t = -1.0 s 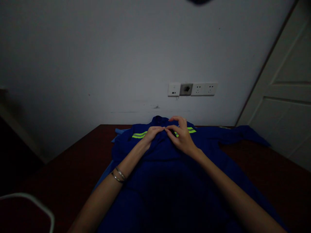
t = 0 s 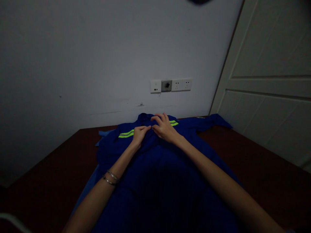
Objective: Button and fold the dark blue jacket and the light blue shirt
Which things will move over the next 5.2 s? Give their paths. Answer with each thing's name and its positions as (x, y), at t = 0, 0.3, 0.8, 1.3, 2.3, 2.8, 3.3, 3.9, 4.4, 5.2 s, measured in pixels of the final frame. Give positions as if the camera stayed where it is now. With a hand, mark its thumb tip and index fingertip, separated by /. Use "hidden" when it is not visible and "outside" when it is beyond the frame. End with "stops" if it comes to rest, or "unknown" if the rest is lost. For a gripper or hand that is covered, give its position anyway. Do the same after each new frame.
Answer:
left hand: (151, 127)/(151, 129) (151, 127)/(151, 127) (145, 125)/(146, 127) (150, 127)/(150, 127) (104, 114)/(104, 116) unknown
right hand: (154, 128)/(153, 129) (153, 128)/(151, 128) (151, 128)/(152, 132) (151, 128)/(151, 131) (165, 120)/(171, 125) (171, 119)/(176, 124) (170, 119)/(173, 124) (173, 122)/(174, 125) (207, 117)/(210, 114) (213, 124)/(215, 122)

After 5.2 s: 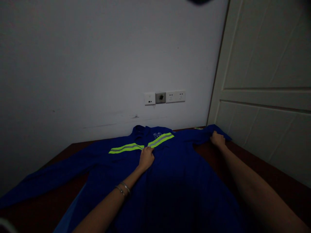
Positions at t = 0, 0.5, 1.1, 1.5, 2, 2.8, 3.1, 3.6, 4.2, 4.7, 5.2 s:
dark blue jacket with neon stripes: (152, 172) (151, 172) (151, 173) (151, 175) (151, 181) (153, 181) (152, 183) (150, 189) (149, 192) stops
left hand: (151, 154)/(155, 149) (151, 154)/(155, 149) (151, 153)/(155, 149) (150, 152)/(154, 148) (149, 148)/(151, 144) unknown
right hand: (212, 137)/(214, 134) (212, 135)/(216, 132) (208, 128)/(210, 125) (182, 129)/(177, 126) (184, 184)/(173, 184) (184, 184)/(173, 183) (186, 174)/(178, 159) (164, 154)/(164, 136) (158, 143)/(156, 135) (163, 143)/(162, 143) (162, 143)/(158, 139)

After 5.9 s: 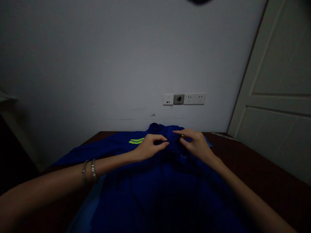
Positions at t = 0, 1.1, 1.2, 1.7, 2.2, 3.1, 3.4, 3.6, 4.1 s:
left hand: (168, 144)/(170, 145) (161, 147)/(163, 148) (160, 146)/(164, 145) (165, 137)/(165, 132) (164, 140)/(167, 134) (168, 140)/(167, 135) (165, 138)/(163, 132) (165, 138)/(163, 133) (166, 141)/(166, 135)
right hand: (181, 138)/(172, 132) (184, 133)/(179, 130) (187, 132)/(182, 128) (180, 140)/(173, 134) (172, 150)/(164, 143) (176, 141)/(173, 138) (178, 143)/(171, 138) (176, 145)/(170, 140) (173, 146)/(168, 143)

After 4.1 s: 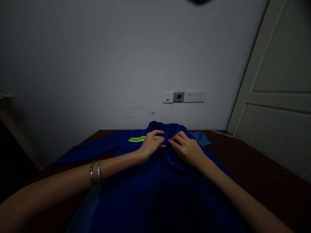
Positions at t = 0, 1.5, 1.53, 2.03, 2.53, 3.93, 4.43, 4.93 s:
dark blue jacket with neon stripes: (166, 169) (165, 170) (165, 170) (165, 170) (165, 170) (164, 171) (163, 180) (161, 194)
left hand: (166, 139)/(166, 133) (173, 138)/(171, 142) (173, 138)/(171, 142) (174, 140)/(172, 143) (173, 137)/(173, 136) (134, 131)/(133, 126) (150, 134)/(153, 133) (101, 193)/(95, 197)
right hand: (173, 145)/(168, 141) (174, 144)/(170, 142) (174, 144)/(170, 142) (174, 145)/(170, 143) (176, 142)/(171, 132) unknown

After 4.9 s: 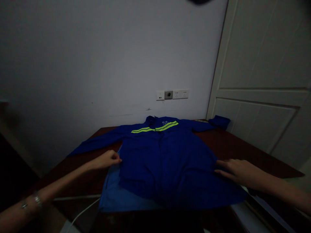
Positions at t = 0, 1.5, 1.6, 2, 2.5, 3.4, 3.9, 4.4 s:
left hand: (123, 160)/(118, 164) (112, 184)/(102, 197) (116, 174)/(106, 188) (113, 181)/(100, 187) (125, 139)/(121, 145) (119, 142)/(116, 148) (118, 147)/(116, 150) (128, 149)/(125, 150)
right hand: (217, 171)/(216, 168) (239, 177)/(233, 178) (233, 173)/(226, 171) (234, 176)/(225, 166) (198, 134)/(202, 137) (193, 133)/(197, 136) (195, 134)/(198, 136) (190, 161)/(187, 159)

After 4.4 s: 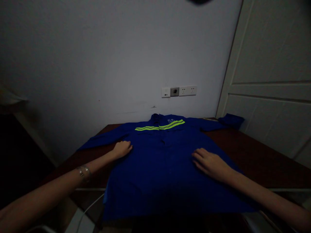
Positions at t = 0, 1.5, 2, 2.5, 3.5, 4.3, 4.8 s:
dark blue jacket with neon stripes: (166, 155) (163, 155) (164, 157) (165, 154) (166, 154) (164, 154) (164, 147)
left hand: (132, 147)/(129, 148) (157, 124)/(156, 125) (146, 125)/(146, 124) (126, 144)/(120, 148) (122, 150)/(119, 152) (158, 139)/(156, 134) unknown

